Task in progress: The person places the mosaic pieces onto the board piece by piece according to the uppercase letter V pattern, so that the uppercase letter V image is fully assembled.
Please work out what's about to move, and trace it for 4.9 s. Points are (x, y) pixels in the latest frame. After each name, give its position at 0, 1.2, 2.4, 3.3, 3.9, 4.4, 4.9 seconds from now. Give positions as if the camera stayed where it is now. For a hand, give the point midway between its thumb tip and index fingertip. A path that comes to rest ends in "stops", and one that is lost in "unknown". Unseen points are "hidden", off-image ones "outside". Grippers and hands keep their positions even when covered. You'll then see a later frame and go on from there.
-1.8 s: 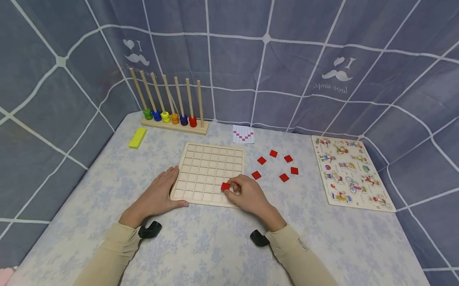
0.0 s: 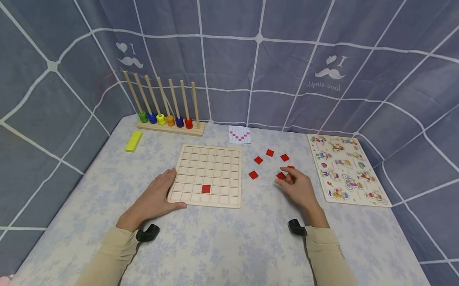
red square mosaic tile: (281, 176) (281, 176) (235, 171) (198, 179) stops
right hand: (274, 175) (280, 179) (233, 174) (197, 179) (196, 179) (233, 171) (251, 176)

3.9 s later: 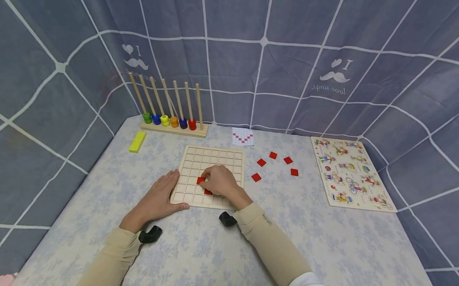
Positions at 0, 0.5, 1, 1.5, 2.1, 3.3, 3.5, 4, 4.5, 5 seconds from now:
red square mosaic tile: (256, 177) (256, 177) (256, 177) (257, 179) (257, 178) (202, 171) (196, 169) stops
right hand: (199, 181) (236, 173) (254, 178) (257, 181) (257, 181) (200, 173) (194, 171) (193, 173) (192, 172) (191, 167)

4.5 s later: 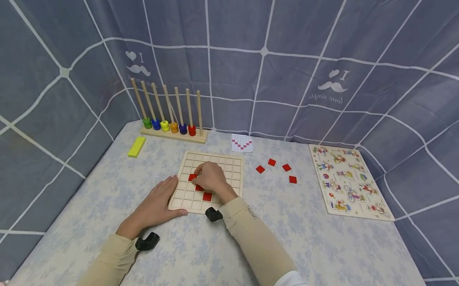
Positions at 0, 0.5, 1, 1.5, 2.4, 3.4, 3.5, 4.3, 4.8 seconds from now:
red square mosaic tile: (293, 180) (293, 180) (293, 180) (293, 180) (289, 179) (272, 172) (266, 170) (198, 167) (188, 169)
right hand: (190, 178) (190, 172) (255, 166) (286, 176) (288, 180) (271, 175) (265, 173) (196, 168) (188, 169)

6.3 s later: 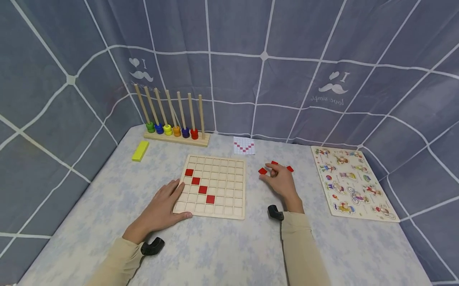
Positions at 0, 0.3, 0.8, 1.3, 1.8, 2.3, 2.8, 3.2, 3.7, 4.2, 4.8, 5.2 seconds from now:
red square mosaic tile: (263, 171) (263, 171) (263, 171) (262, 171) (253, 172) (233, 181) (222, 191) stops
right hand: (259, 171) (261, 173) (262, 173) (262, 173) (251, 175) (232, 183) (220, 192) (218, 192) (221, 189) (278, 167) (288, 172) (290, 173)

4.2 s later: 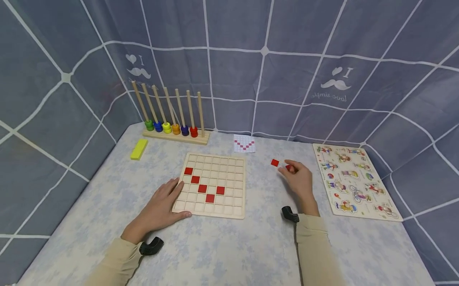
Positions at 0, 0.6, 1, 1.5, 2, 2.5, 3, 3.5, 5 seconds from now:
red square mosaic tile: (289, 168) (290, 167) (290, 167) (290, 167) (281, 164) (247, 170) (231, 183) stops
right hand: (278, 165) (289, 170) (291, 171) (291, 171) (282, 167) (247, 173) (231, 185) (229, 185) (276, 163)

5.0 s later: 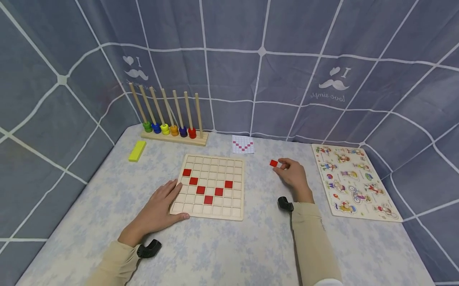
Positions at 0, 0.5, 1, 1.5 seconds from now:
red square mosaic tile: (273, 163) (274, 163) (268, 163) (246, 170)
right hand: (275, 164) (274, 164) (267, 165) (247, 172)

